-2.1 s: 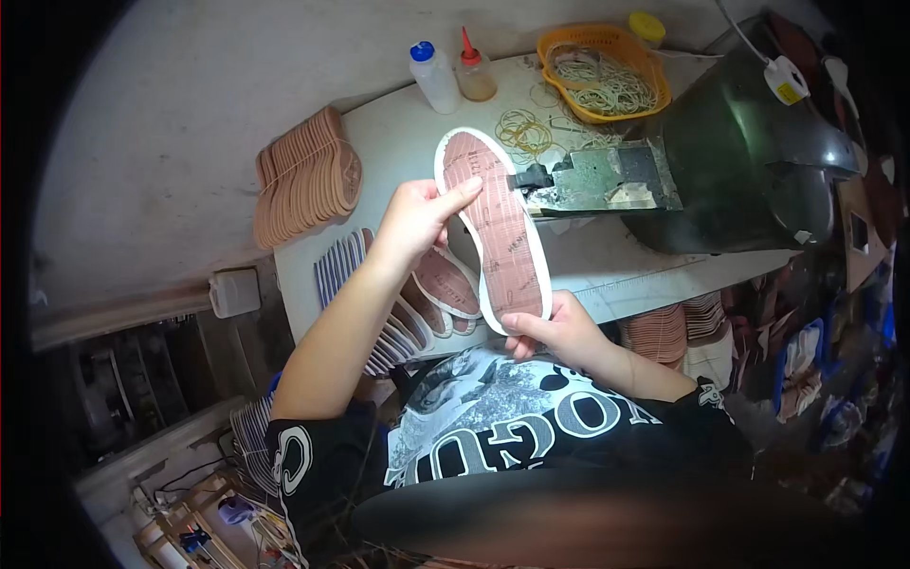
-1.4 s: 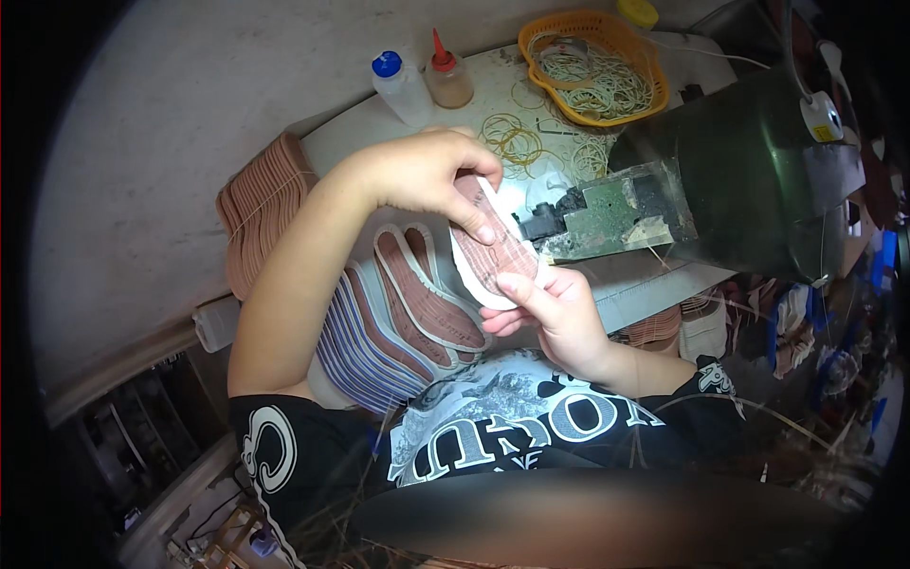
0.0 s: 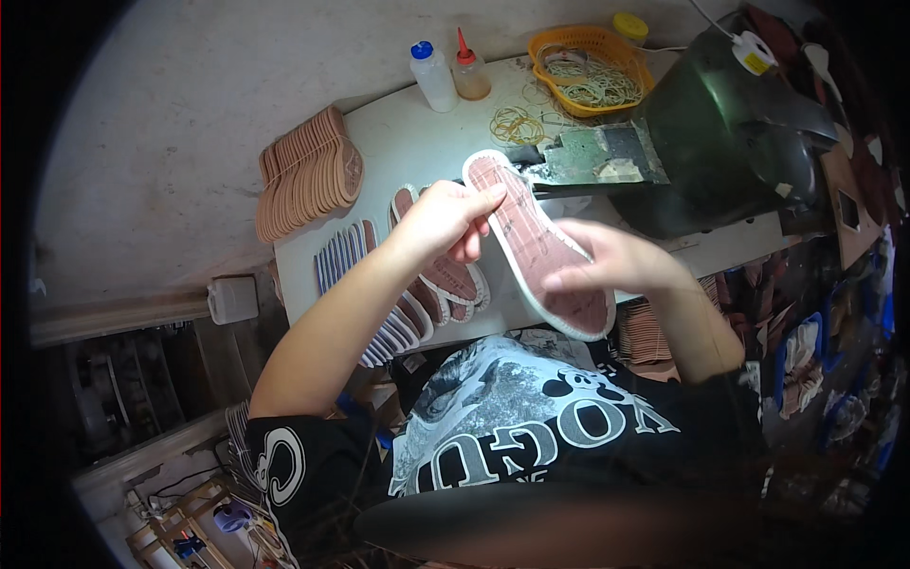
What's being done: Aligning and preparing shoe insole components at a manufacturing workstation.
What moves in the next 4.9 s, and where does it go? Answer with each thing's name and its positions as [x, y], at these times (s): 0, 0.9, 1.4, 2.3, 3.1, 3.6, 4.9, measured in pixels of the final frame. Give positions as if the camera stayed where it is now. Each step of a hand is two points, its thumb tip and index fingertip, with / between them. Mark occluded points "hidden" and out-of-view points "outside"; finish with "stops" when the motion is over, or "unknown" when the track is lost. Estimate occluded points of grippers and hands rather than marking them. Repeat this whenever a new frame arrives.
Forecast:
pink insole with white edging: [533, 245] [415, 252] [430, 275] stops
pink insole with white edging: [411, 307] [411, 307] [394, 271] [440, 268] [469, 229] [494, 203] [498, 184]
left hand: [506, 188]/[484, 229] [364, 253]/[347, 243] [391, 307]/[383, 286] [403, 263]/[417, 232] [484, 244]/[440, 215] [485, 166]/[461, 152] [500, 178]/[491, 149]
right hand: [549, 260]/[534, 250] [437, 289]/[424, 242] [414, 296]/[410, 277] [474, 268]/[445, 247] [486, 272]/[487, 266] [524, 265]/[512, 253] [512, 206]/[492, 219]

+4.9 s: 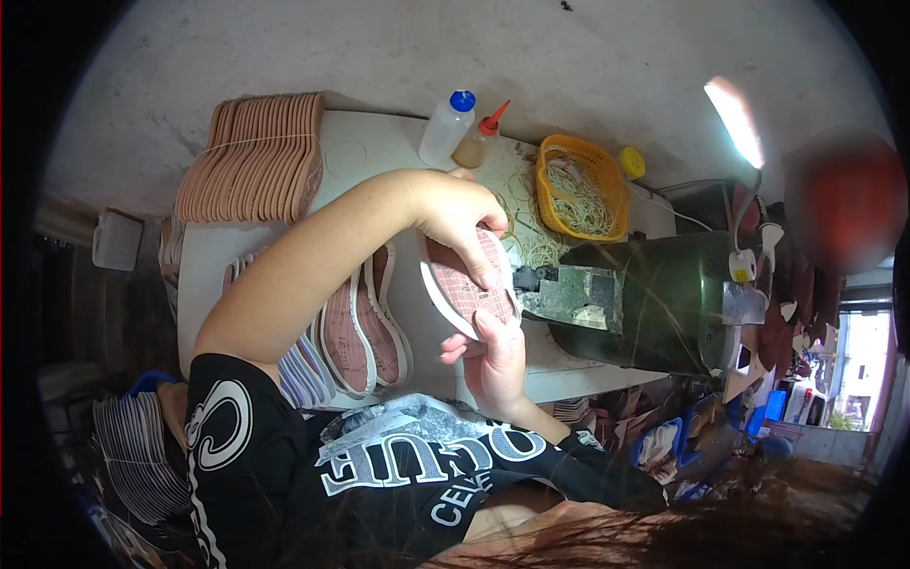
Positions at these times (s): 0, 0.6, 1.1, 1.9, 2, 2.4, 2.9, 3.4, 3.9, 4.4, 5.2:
pink insole with white edging: [466, 277] [423, 290] [439, 346] [482, 313] [484, 308] [486, 276] [477, 267] [472, 265] [439, 278] [417, 343] [499, 320]
left hand: [484, 284]/[478, 242] [477, 286]/[444, 265] [496, 284]/[452, 297] [487, 274]/[452, 282] [486, 264]/[449, 275] [485, 220]/[440, 168] [491, 280]/[479, 251] [479, 269]/[460, 239] [464, 273]/[443, 257] [459, 294]/[435, 300] [485, 262]/[444, 280]
right hand: [486, 315]/[457, 317] [506, 296]/[475, 295] [502, 308]/[486, 310] [475, 379]/[465, 379] [476, 379]/[466, 380] [492, 327]/[474, 328] [498, 313]/[472, 314] [492, 324]/[467, 315] [505, 308]/[475, 304] [505, 297]/[475, 297] [522, 363]/[502, 353]

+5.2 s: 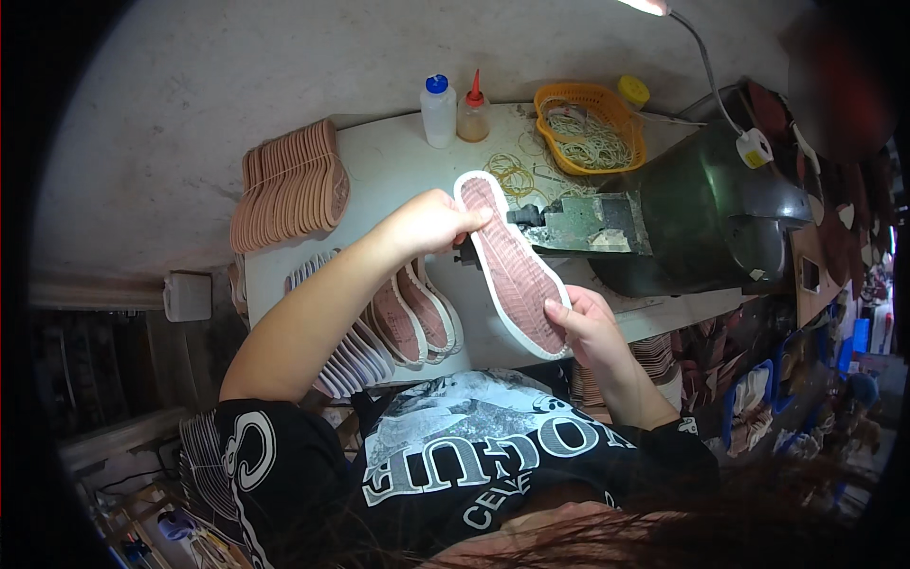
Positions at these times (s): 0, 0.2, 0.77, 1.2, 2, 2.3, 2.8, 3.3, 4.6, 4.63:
pink insole with white edging: [512, 265] [493, 253] [333, 326] [362, 318] [437, 293] [494, 278] [445, 255] [392, 299] [423, 323] [423, 321]
left hand: [493, 216]/[460, 243] [471, 191]/[449, 218] [343, 286]/[390, 279] [401, 313]/[409, 311] [417, 253]/[414, 233] [466, 207]/[463, 208] [422, 165]/[427, 186] [404, 293]/[369, 271] [450, 322]/[435, 288] [452, 321]/[438, 288]
right hand: [549, 304]/[530, 300] [524, 281]/[502, 281] [430, 365]/[429, 339] [436, 333]/[438, 326] [483, 334]/[473, 313] [515, 334]/[495, 332] [473, 295]/[465, 309] [425, 315]/[437, 296] [479, 320]/[485, 307] [479, 320]/[484, 306]

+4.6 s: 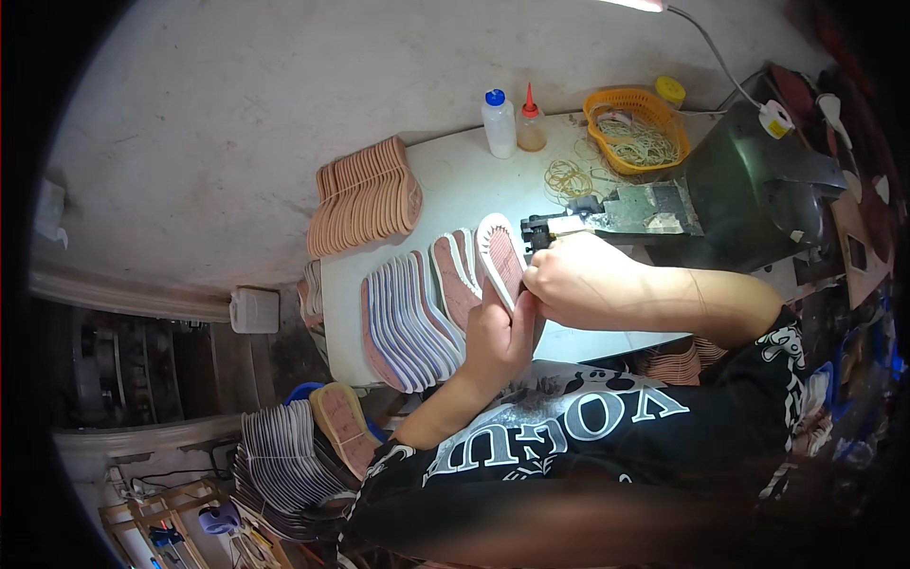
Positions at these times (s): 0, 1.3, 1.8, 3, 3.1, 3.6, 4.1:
pink insole with white edging: [508, 273] [520, 280] [560, 266] [457, 298] [454, 271] stops
pink insole with white edging: [368, 330] [368, 330] [368, 330] [352, 326] [379, 313] [527, 288] [528, 258]
left hand: [529, 295]/[515, 267] [531, 288]/[519, 292] [537, 217]/[528, 221] [368, 324]/[326, 323] [390, 318]/[346, 303] [517, 270]/[518, 246] [544, 269]/[520, 241]
right hand: [553, 298]/[557, 285] [554, 289]/[560, 285] [586, 314]/[567, 305] [504, 332]/[504, 318] [493, 348]/[493, 313] [571, 297]/[527, 284] [540, 292]/[548, 299]

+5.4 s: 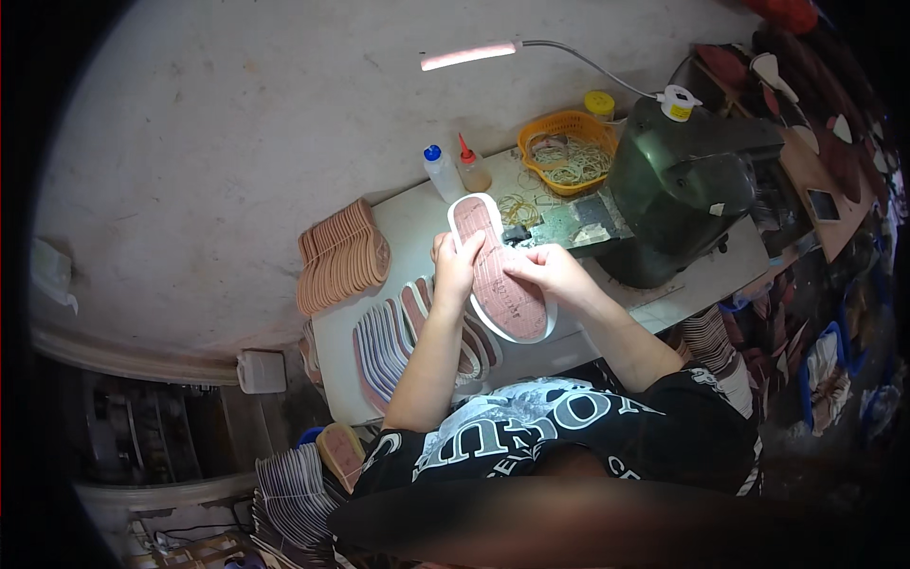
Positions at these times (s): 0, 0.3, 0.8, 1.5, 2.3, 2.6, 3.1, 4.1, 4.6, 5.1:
pink insole with white edging: [498, 270] [474, 278] [469, 275] [486, 267] [474, 265] [490, 264] [490, 256] [470, 245] [454, 249] [455, 297]
left hand: [475, 235]/[470, 233] [455, 259]/[453, 244] [472, 272]/[451, 246] [488, 233]/[478, 226] [482, 248]/[461, 236] [490, 233]/[471, 231] [490, 224]/[465, 224] [480, 259]/[474, 244] [472, 256]/[461, 250] [477, 270]/[461, 282]
right hand: [508, 265]/[502, 274] [508, 263]/[489, 299] [490, 294]/[497, 306] [513, 289]/[508, 297] [505, 284]/[516, 302] [513, 260]/[508, 276] [521, 280]/[522, 292] [498, 275]/[485, 284] [502, 264]/[484, 278] [503, 261]/[489, 272]

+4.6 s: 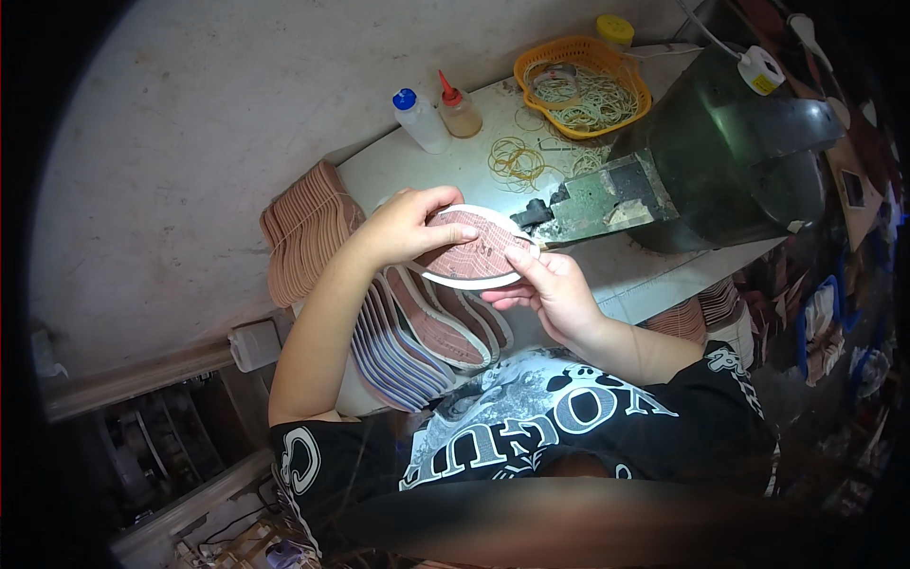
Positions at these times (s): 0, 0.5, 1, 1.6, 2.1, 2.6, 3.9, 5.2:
pink insole with white edging: [455, 248] [460, 300] [523, 296] [505, 266] [487, 221] [479, 236] [535, 286] [460, 331]
left hand: [475, 237]/[457, 224] [482, 253]/[461, 264] [507, 268]/[485, 292] [474, 216]/[457, 249] [468, 182]/[435, 141] [483, 240]/[470, 214] [501, 226]/[477, 268] [474, 335]/[471, 325]
right hand: [516, 250]/[491, 263] [517, 246]/[498, 257] [524, 271]/[518, 281] [535, 337]/[521, 333] [506, 270]/[489, 270] [510, 249]/[491, 251] [563, 320]/[551, 315] [503, 337]/[501, 326]

